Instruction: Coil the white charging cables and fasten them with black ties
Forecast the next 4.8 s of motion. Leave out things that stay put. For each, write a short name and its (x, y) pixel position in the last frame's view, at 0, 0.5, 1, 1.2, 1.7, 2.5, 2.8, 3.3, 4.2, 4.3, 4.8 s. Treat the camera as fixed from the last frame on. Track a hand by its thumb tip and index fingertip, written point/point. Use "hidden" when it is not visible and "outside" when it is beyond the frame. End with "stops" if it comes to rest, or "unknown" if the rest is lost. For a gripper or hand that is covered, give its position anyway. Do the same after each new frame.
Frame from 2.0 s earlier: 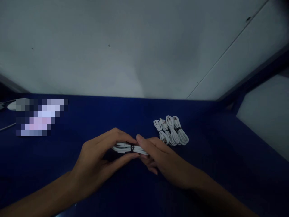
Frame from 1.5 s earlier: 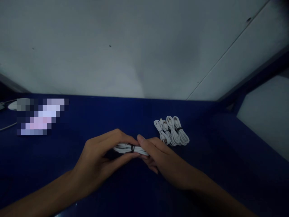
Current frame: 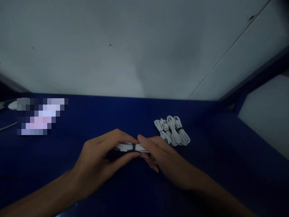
left hand: (137, 155)/(139, 145) (134, 151)/(141, 145) (134, 151)/(138, 145) (134, 151)/(139, 146) (133, 151)/(139, 147) (135, 152)/(140, 147) (135, 152)/(140, 147) (134, 151)/(140, 146) (133, 149)/(135, 136) (133, 149)/(135, 136) (131, 148)/(137, 140)
right hand: (136, 135)/(150, 163) (137, 134)/(153, 159) (137, 134)/(153, 159) (137, 135)/(154, 158) (137, 135)/(154, 158) (136, 135)/(153, 160) (136, 136)/(152, 160) (136, 135)/(151, 160) (139, 132)/(151, 157) stops

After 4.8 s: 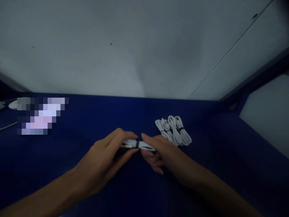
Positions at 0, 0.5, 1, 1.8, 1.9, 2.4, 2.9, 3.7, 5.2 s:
coiled white cable with black tie: (137, 144) (137, 144) (137, 144) (136, 140) (137, 139) (138, 137) (137, 139) (137, 141) (139, 145)
left hand: (131, 149)/(138, 140) (130, 149)/(139, 142) (132, 150)/(137, 142) (135, 145)/(133, 126) (135, 143)/(132, 126) (130, 134)/(130, 124) (131, 136)/(130, 127) (130, 130)/(130, 129) (132, 134)/(129, 136)
right hand: (140, 133)/(153, 157) (139, 134)/(154, 158) (138, 134)/(154, 157) (139, 132)/(141, 155) (139, 132)/(141, 153) (140, 132)/(140, 152) (138, 134)/(133, 152) (136, 140)/(132, 152) (131, 152)/(131, 157)

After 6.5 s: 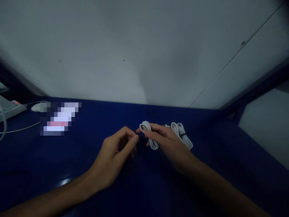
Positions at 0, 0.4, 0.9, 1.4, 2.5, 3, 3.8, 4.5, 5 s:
coiled white cable with black tie: (149, 135) (134, 123) (129, 125) (128, 129) (131, 132) (133, 137) (141, 146) (134, 136) (121, 123)
bunch of coiled white cables: (176, 131) (176, 131) (176, 131) (176, 131) (176, 131) (173, 137) (114, 129) (99, 130) (109, 130)
left hand: (139, 137)/(137, 145) (141, 146)/(133, 162) (146, 164)/(134, 177) (141, 153)/(132, 167) (135, 129)/(134, 126) (138, 132)/(135, 134) (146, 145)/(139, 140) (139, 135)/(133, 132) (125, 120)/(119, 122)
right hand: (143, 128)/(137, 131) (131, 119)/(132, 120) (127, 119)/(126, 117) (126, 124)/(125, 123) (160, 112)/(160, 110) (182, 130)/(181, 132) (135, 131)/(130, 129) (125, 128)/(121, 131) (131, 119)/(124, 124)

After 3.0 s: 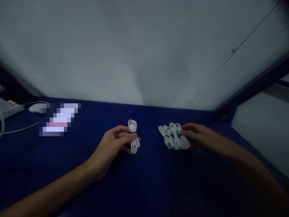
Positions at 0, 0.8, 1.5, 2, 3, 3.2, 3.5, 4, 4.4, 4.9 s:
coiled white cable with black tie: (134, 136) (142, 144) (135, 136) (122, 123) (88, 130) stops
bunch of coiled white cables: (172, 137) (115, 128) (101, 129) (111, 130) stops
coiled white cable with black tie: (182, 136) hidden hidden hidden (123, 128) (123, 128) (123, 128) (123, 128) (115, 129) (157, 124)
left hand: (139, 132)/(135, 133) (147, 143)/(141, 139) (140, 134)/(134, 131) (126, 120)/(120, 122) (95, 126)/(90, 131) (98, 121)/(89, 126) (154, 142)/(148, 148) (160, 175)/(151, 191) (158, 175)/(150, 189) (151, 152)/(151, 162)
right hand: (179, 130)/(178, 131) (136, 131)/(130, 129) (126, 128)/(121, 131) (132, 118)/(125, 124) (138, 128)/(134, 128) (138, 129)/(134, 128) (138, 131)/(134, 132) (125, 126)/(125, 130) (110, 129)/(120, 134) (148, 120)/(153, 126)

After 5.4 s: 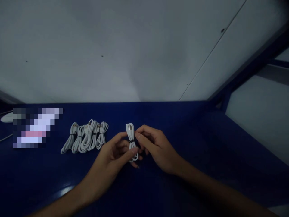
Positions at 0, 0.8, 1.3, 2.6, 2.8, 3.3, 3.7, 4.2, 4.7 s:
left hand: (141, 148)/(140, 136) (138, 150)/(136, 132) (139, 154)/(135, 131) (145, 159)/(142, 138) (144, 158)/(141, 137) (142, 161)/(140, 138) (144, 159)/(143, 142) (143, 150)/(145, 138) (140, 149)/(146, 136)
right hand: (135, 134)/(134, 141) (135, 132)/(135, 143) (129, 144)/(137, 150) (136, 135)/(136, 150) (136, 136)/(136, 151) (132, 146)/(131, 154) (133, 149)/(138, 155) (138, 143)/(139, 150) (138, 140)/(136, 148)

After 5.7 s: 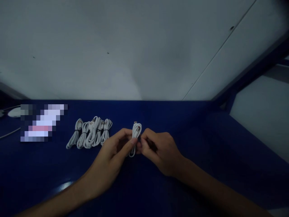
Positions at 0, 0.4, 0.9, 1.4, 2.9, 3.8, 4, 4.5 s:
coiled white cable with black tie: (135, 139) (132, 139) (129, 134) (130, 132) (126, 127) (126, 128) (126, 128) (128, 131)
left hand: (139, 137)/(144, 140) (138, 140)/(142, 143) (134, 137)/(135, 140) (135, 136)/(136, 144) (131, 129)/(131, 137) (131, 131)/(131, 139) (131, 132)/(131, 139) (133, 134)/(134, 141)
right hand: (141, 143)/(146, 151) (141, 145)/(145, 152) (143, 142)/(149, 151) (143, 135)/(148, 147) (142, 135)/(138, 135) (141, 131)/(142, 139) (142, 131)/(143, 138) (139, 139)/(143, 145)

